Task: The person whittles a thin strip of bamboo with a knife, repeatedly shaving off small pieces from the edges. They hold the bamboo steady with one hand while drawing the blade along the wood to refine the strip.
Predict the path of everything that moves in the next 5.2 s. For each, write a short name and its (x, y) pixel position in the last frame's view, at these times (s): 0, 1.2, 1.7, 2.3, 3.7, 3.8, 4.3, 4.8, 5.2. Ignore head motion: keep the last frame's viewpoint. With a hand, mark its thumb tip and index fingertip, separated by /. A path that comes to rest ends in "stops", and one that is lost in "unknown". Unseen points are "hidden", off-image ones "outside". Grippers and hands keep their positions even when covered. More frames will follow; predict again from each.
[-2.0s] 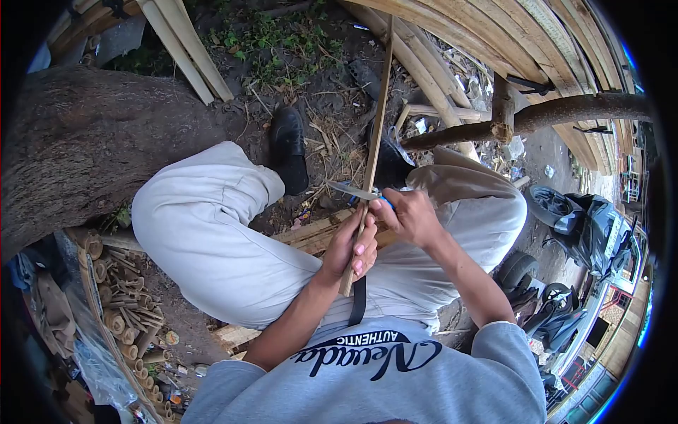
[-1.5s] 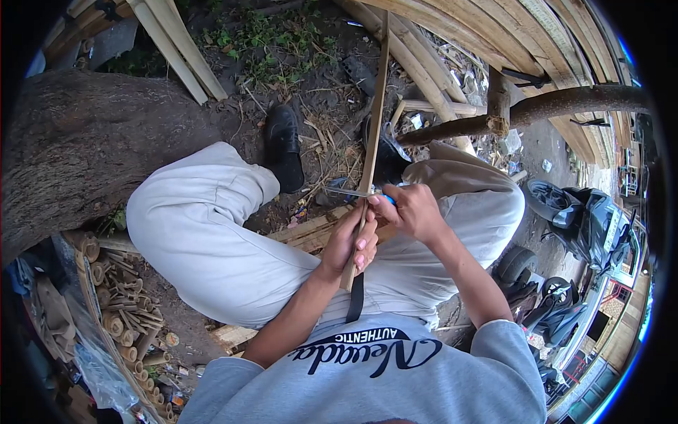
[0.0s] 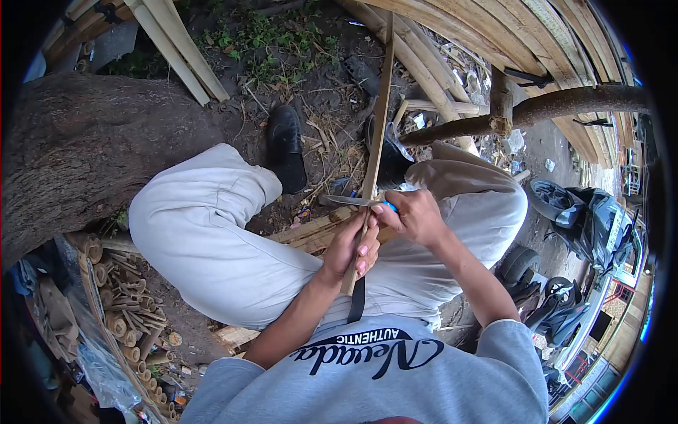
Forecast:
long thin bamboo strip: (376, 155) (379, 157) (380, 159) (375, 157) (385, 155) (389, 157) (389, 160) (381, 153) (383, 157)
knife with blue handle: (374, 204) (384, 189) (386, 179) (390, 172) (388, 187) (402, 152) (404, 123) (384, 205) (401, 115)
left hand: (354, 208)/(369, 221) (362, 208)/(379, 227) (362, 211)/(378, 227) (357, 207)/(373, 223) (365, 209)/(379, 228) (373, 213)/(385, 232) (374, 213)/(384, 233) (366, 209)/(380, 227) (368, 211)/(382, 230)
right hand: (372, 209)/(391, 210) (379, 197)/(400, 201) (383, 185)/(407, 191) (387, 177)/(404, 189) (385, 193)/(410, 197) (399, 156)/(417, 168) (406, 129)/(420, 147) (384, 210)/(398, 217) (402, 117)/(407, 130)

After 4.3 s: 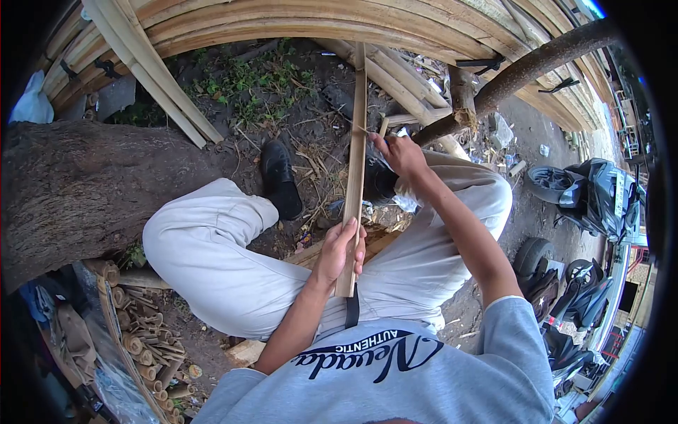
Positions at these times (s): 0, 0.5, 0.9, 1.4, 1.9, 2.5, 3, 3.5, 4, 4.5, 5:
long thin bamboo strip: (357, 169) (348, 164) (351, 166) (347, 166) (346, 167) (345, 168) (356, 169) (351, 170) (351, 167) (340, 166) (351, 167)
knife with blue handle: (372, 136) (360, 209) (369, 129) (361, 187) (369, 147) (351, 206) (366, 214) (367, 180) (365, 165) (353, 170) (357, 194)
left hand: (351, 217)/(364, 234) (343, 214)/(358, 229) (345, 215)/(361, 232) (337, 216)/(352, 227) (336, 215)/(351, 226) (335, 215)/(354, 229) (353, 216)/(368, 229) (352, 216)/(364, 233) (349, 215)/(363, 231) (331, 213)/(343, 224) (338, 207)/(365, 220)
right hand: (373, 140)/(391, 154) (358, 212)/(376, 219) (369, 131)/(379, 142) (360, 186)/(377, 197) (370, 151)/(384, 166) (349, 207)/(370, 209) (365, 215)/(385, 219) (368, 185)/(386, 193) (364, 166)/(382, 178) (352, 173)/(367, 184) (356, 197)/(373, 209)

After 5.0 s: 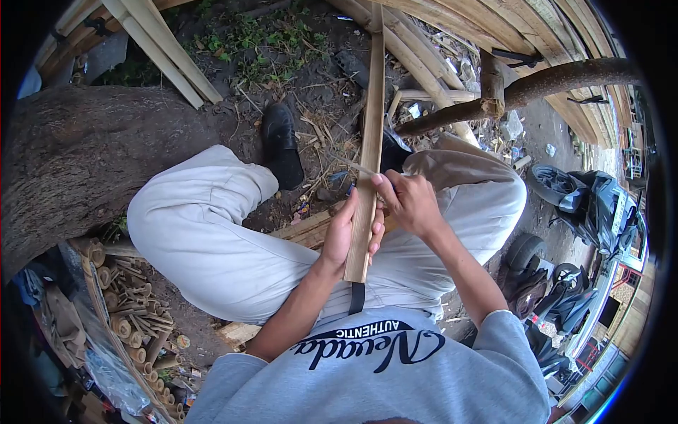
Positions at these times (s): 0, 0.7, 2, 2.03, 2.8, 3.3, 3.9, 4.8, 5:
long thin bamboo strip: (372, 144) (376, 153) (364, 148) (363, 148) (365, 145) stops
knife with blue handle: (374, 175) (385, 189) (368, 199) (359, 217) (374, 161) (368, 158) (368, 124) (378, 109) (372, 133)
left hand: (352, 188)/(381, 206) (361, 195)/(376, 223) (359, 201)/(363, 220) (356, 200)/(362, 220) (359, 202)/(363, 223) (354, 201)/(357, 221) (359, 201)/(363, 225) (358, 198)/(365, 224) (352, 195)/(362, 224)
right hand: (374, 179)/(388, 193) (383, 196)/(398, 204) (367, 207)/(386, 216) (364, 212)/(385, 219) (373, 165)/(394, 178) (370, 163)/(388, 175) (365, 133)/(386, 145) (378, 111)/(398, 125) (373, 139)/(396, 152)

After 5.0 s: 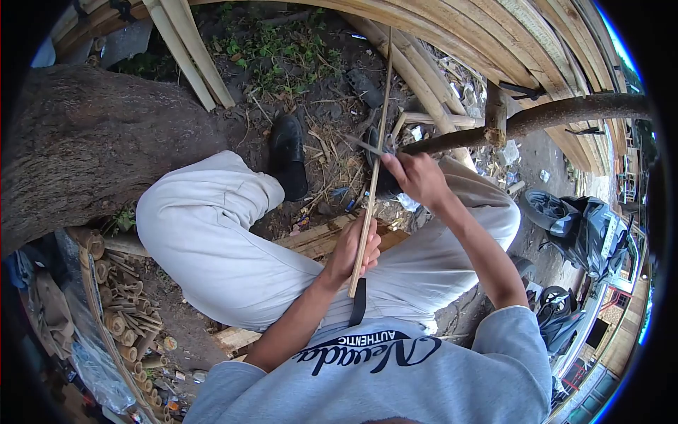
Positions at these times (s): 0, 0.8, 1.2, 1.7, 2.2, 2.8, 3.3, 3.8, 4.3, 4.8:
long thin bamboo strip: (377, 162) (381, 165) (388, 166) (386, 164) (384, 164) (391, 165) stops
knife with blue handle: (385, 155) (374, 192) (401, 111) (422, 125) (436, 122) (426, 121) (403, 125) (401, 117) (399, 124) (405, 119)
right hand: (385, 160)/(405, 174) (373, 194)/(395, 202) (394, 106)/(407, 122) (418, 116)/(419, 132) (431, 107)/(434, 126) (424, 110)/(427, 127) (404, 124)/(405, 139) (404, 118)/(409, 135) (402, 124)/(406, 143) (407, 118)/(407, 133)

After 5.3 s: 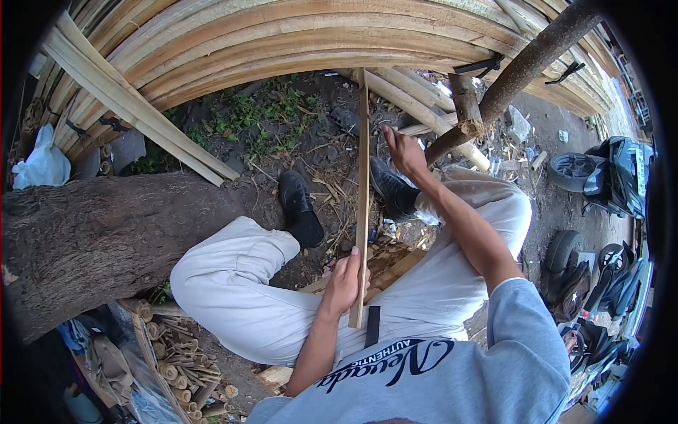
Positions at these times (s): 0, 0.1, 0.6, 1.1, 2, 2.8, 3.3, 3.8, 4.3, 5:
long thin bamboo strip: (363, 197) (360, 197) (356, 197) (355, 191) (364, 200) (366, 205) (360, 205) (359, 206) (360, 211) (368, 205)
knife with blue handle: (391, 137) (377, 142) (373, 133) (405, 124) (376, 287) (384, 228) (373, 233) (365, 255) (389, 189) (387, 165)
right hand: (383, 133)/(393, 150) (376, 144)/(389, 154) (371, 133)/(385, 144) (399, 111)/(407, 125) (378, 290)/(399, 289) (387, 228)/(403, 235) (367, 236)/(383, 241) (361, 262)/(385, 254) (386, 193)/(404, 199) (383, 166)/(402, 178)

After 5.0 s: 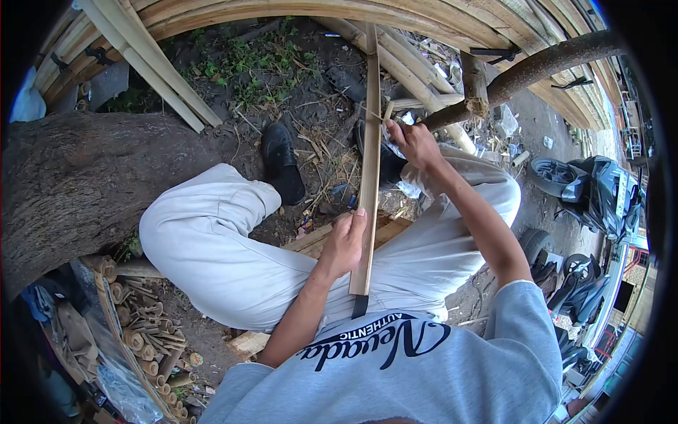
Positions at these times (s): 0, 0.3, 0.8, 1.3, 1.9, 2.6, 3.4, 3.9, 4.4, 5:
long thin bamboo strip: (371, 159) (366, 157) (368, 157) (369, 157) (369, 157) (354, 159) (360, 158) (355, 156) (352, 157) (372, 162)
knife with blue handle: (390, 125) (376, 198) (379, 194) (379, 183) (387, 137) (368, 190) (362, 148) (371, 167) (364, 205) (383, 162)
left hand: (362, 210)/(360, 235) (355, 206)/(356, 231) (357, 207)/(355, 232) (358, 208)/(356, 232) (360, 208)/(357, 233) (349, 213)/(355, 233) (354, 211)/(359, 234) (347, 208)/(355, 232) (343, 211)/(352, 230) (362, 212)/(367, 236)
right hand: (387, 124)/(401, 141) (377, 202)/(397, 208) (380, 189)/(402, 197) (378, 182)/(400, 187) (385, 138)/(400, 153) (367, 195)/(379, 205) (362, 150)/(373, 165) (372, 167)/(385, 183) (365, 200)/(384, 212) (385, 161)/(387, 183)

